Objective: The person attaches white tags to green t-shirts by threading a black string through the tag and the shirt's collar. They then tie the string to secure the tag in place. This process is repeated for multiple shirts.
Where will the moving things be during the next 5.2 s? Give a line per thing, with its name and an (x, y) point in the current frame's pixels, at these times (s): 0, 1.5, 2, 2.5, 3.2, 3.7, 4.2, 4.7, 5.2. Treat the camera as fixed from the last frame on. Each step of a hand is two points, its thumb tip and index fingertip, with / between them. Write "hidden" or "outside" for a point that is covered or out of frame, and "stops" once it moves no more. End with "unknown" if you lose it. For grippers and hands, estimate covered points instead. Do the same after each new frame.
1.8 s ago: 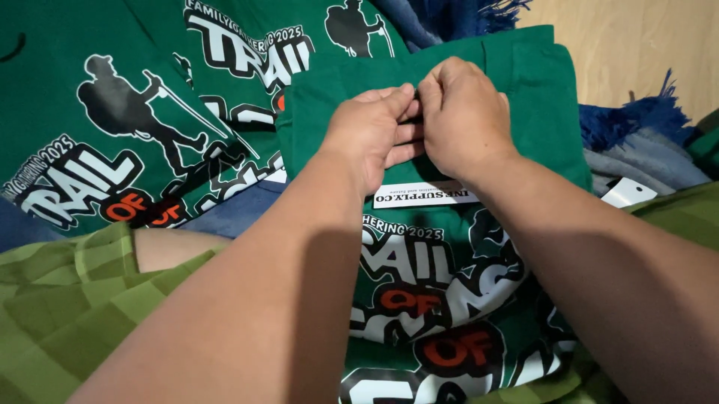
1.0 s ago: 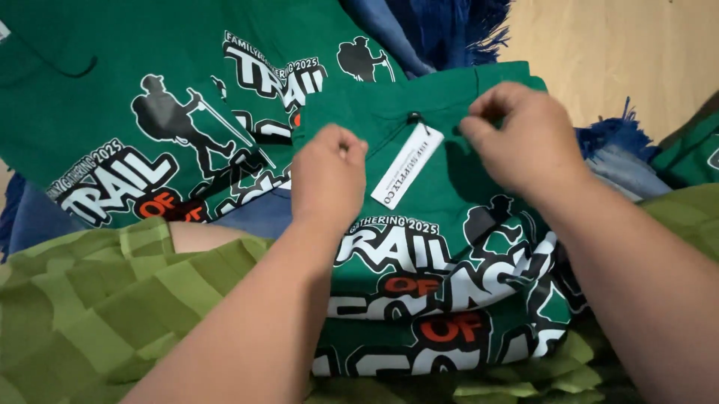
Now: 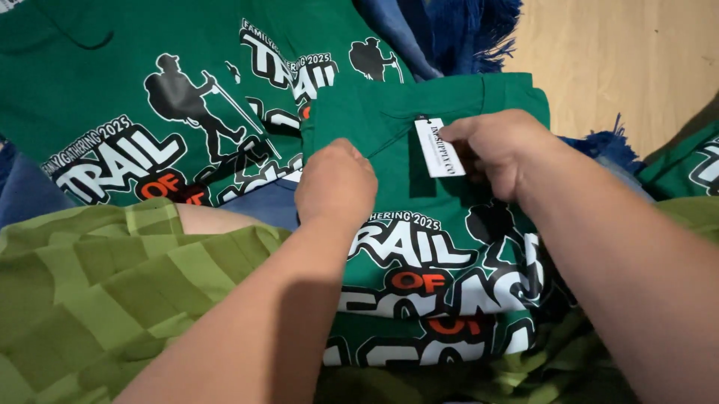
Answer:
green printed t-shirt: (425, 208) (427, 198) (425, 196) (425, 207) (428, 204) (434, 206) (442, 197) (459, 197) (452, 199)
white paper tag: (439, 147) (438, 105) (438, 107) (438, 109) (444, 130) stops
black string: (390, 143) hidden hidden (418, 134) stops
left hand: (351, 163)/(356, 172) (384, 145)/(387, 135) (387, 146)/(395, 140) (324, 112)/(333, 96) (335, 146)/(341, 132) (338, 124)/(372, 62) (356, 96)/(342, 86) (376, 145)/(364, 147) (364, 176)/(351, 142)
right hand: (447, 132)/(450, 144) (459, 107)/(449, 106) (448, 114)/(452, 102) (455, 123)/(441, 80) (511, 114)/(485, 59) (512, 121)/(496, 64) (519, 119)/(535, 80) (542, 162)/(535, 145) (546, 158)/(527, 145)

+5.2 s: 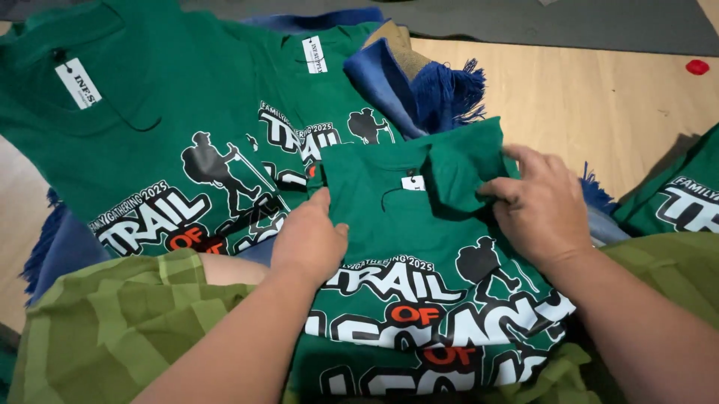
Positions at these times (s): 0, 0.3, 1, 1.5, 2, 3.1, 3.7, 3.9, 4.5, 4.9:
green printed t-shirt: (421, 247) (421, 246) (426, 247) (444, 243) (426, 245) (395, 228) (117, 247) outside hidden hidden
white paper tag: (413, 183) (413, 183) (413, 183) (418, 186) (422, 188) (390, 175) (188, 167) outside outside outside
black string: (389, 193) (389, 193) (389, 193) (390, 190) (391, 188) (367, 186) (165, 187) outside outside hidden
left hand: (337, 231)/(324, 198) (335, 231)/(321, 192) (341, 232)/(316, 193) (422, 180)/(432, 111) (354, 180)/(340, 157) (330, 236)/(338, 207) (94, 255)/(76, 226) outside outside outside
right hand: (502, 205)/(484, 193) (502, 192)/(502, 177) (492, 154)/(503, 125) (478, 165)/(487, 157) (516, 141)/(522, 143) (467, 216)/(459, 178) (273, 197)/(258, 150) (84, 260)/(91, 198) outside outside

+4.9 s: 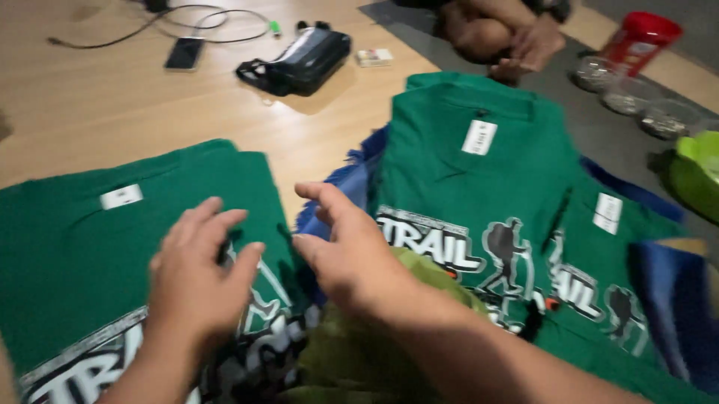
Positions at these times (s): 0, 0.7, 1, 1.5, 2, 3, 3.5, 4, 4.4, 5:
white paper tag: hidden hidden hidden hidden (503, 307) (490, 317) (480, 329) (492, 294) (574, 325) (560, 350)
black string: hidden hidden hidden hidden hidden hidden hidden (472, 324) (584, 366) outside
left hand: (254, 254)/(239, 217) (572, 376)/(543, 331) (516, 346)/(493, 315) (507, 361)/(489, 313) (495, 317)/(493, 295) (474, 327)/(465, 319) (460, 336)/(470, 314) (513, 295)/(507, 293) (589, 314)/(585, 303) (571, 352)/(556, 324)
right hand: (302, 245)/(299, 191) outside/(659, 402) outside outside outside outside outside outside outside outside

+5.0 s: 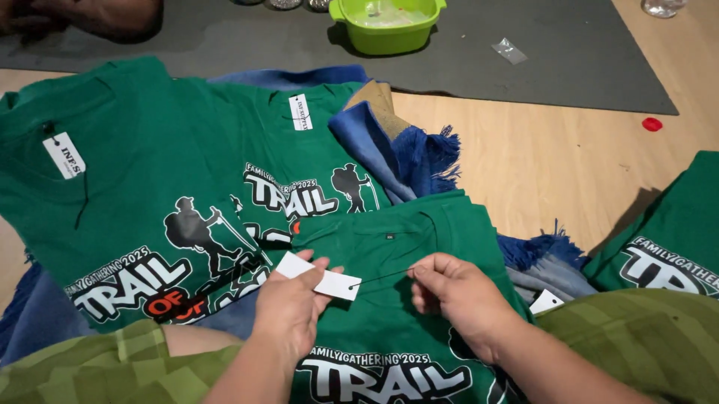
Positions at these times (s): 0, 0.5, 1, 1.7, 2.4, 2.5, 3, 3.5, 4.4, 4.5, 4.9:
white paper tag: (319, 276) (301, 294) (381, 269) (349, 274) (319, 241) (342, 239) (360, 259) (349, 248) (365, 245) (387, 243) (410, 256)
black string: (384, 277) (436, 251) (403, 276) (404, 272) (436, 231) (430, 222) (397, 241) (378, 280) (385, 281) (384, 291) (384, 279)
left hand: (319, 274)/(308, 257) (301, 284)/(287, 269) (399, 282)/(404, 274) (383, 275)/(387, 246) (343, 251)/(335, 260) (367, 251)/(356, 259) (370, 225)/(383, 247) (367, 236)/(372, 252) (374, 278)/(383, 263) (377, 278)/(375, 259) (363, 267)/(372, 244)
right hand: (417, 270)/(411, 280) (472, 245)/(464, 253) (402, 286)/(394, 296) (406, 283)/(403, 291) (459, 261)/(456, 261) (446, 264)/(432, 238) (404, 262)/(399, 263) (389, 283)/(391, 291) (396, 283)/(400, 294) (398, 289)/(396, 299) (397, 291)/(395, 290)

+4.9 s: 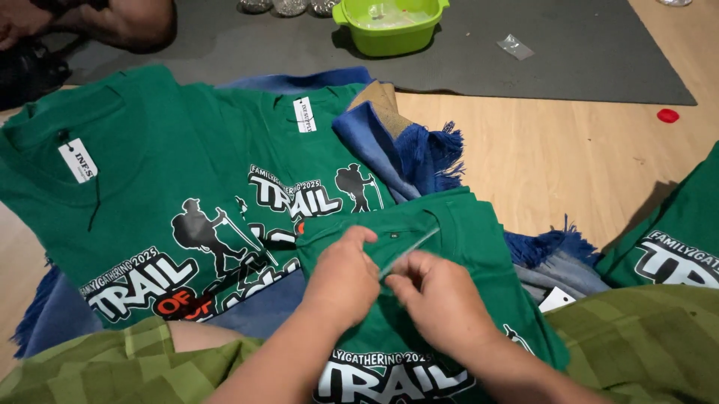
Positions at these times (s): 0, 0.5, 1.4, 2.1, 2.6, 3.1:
white paper tag: (409, 251) (392, 273) (559, 293) (514, 250) stops
black string: (383, 275) (393, 286) (435, 222) (427, 208) (415, 195) (405, 186)
left hand: (362, 264)/(370, 241) (375, 246)/(370, 222) outside/(441, 320) (373, 232)/(387, 225) (387, 220)/(385, 211) (370, 197)/(373, 181)
right hand: (396, 287)/(394, 285) (397, 263)/(391, 268) (450, 244)/(462, 249) (432, 220)/(434, 229) (414, 210)/(412, 217) (401, 206)/(394, 209)

